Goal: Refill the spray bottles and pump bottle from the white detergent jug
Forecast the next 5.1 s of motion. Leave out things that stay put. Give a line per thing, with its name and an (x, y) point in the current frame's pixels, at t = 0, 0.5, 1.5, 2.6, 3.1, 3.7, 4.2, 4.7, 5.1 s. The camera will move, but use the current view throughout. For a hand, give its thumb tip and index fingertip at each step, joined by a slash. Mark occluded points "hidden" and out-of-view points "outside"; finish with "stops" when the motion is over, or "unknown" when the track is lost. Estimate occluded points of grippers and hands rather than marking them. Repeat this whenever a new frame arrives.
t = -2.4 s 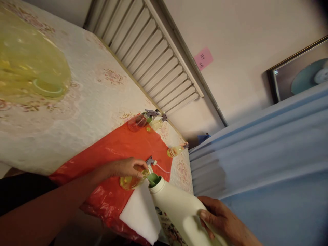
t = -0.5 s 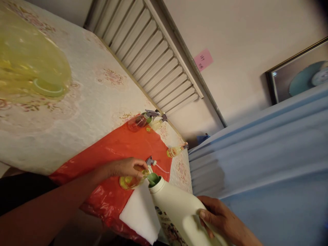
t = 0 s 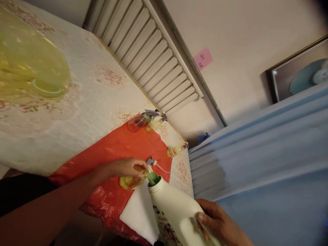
white detergent jug: (177, 214) (177, 200) (142, 134) stops
grey trigger spray head with tube: (150, 162) (150, 162) (150, 162) (151, 163) (198, 166) (173, 168) (155, 174) (154, 177) (152, 176)
right hand: (197, 214)/(194, 222) (192, 206)/(194, 202) (154, 145)/(155, 141) (156, 165)/(154, 162) (189, 163)/(186, 159) (164, 165)/(165, 162) (147, 174)/(148, 171) (145, 177)/(146, 171) (144, 176)/(145, 172)

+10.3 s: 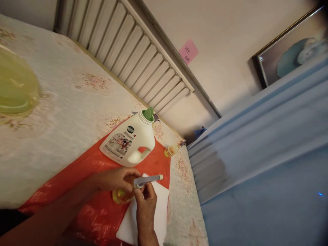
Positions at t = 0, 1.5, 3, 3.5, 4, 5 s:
clear yellow spray bottle: (122, 193) (157, 152) (162, 144) stops
grey trigger spray head with tube: (146, 181) (172, 144) (173, 136) stops
pale yellow spray bottle with grey trigger: hidden (150, 124) (150, 124) (150, 124) (152, 124) (147, 182)
left hand: (133, 193)/(143, 182) (136, 178)/(141, 172) unknown
right hand: (136, 189)/(139, 192) (155, 152)/(161, 148) (165, 138)/(168, 138) (154, 133)/(156, 134) (153, 121)/(155, 121) (155, 172)/(158, 180)

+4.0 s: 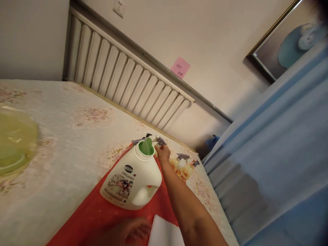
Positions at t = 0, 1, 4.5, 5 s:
pale yellow spray bottle with grey trigger: (157, 147) (159, 244) outside outside
left hand: outside/(155, 229) outside/(157, 208) unknown
right hand: (158, 144)/(160, 142) (168, 225)/(174, 236) (187, 238)/(180, 222) (188, 238)/(178, 227)

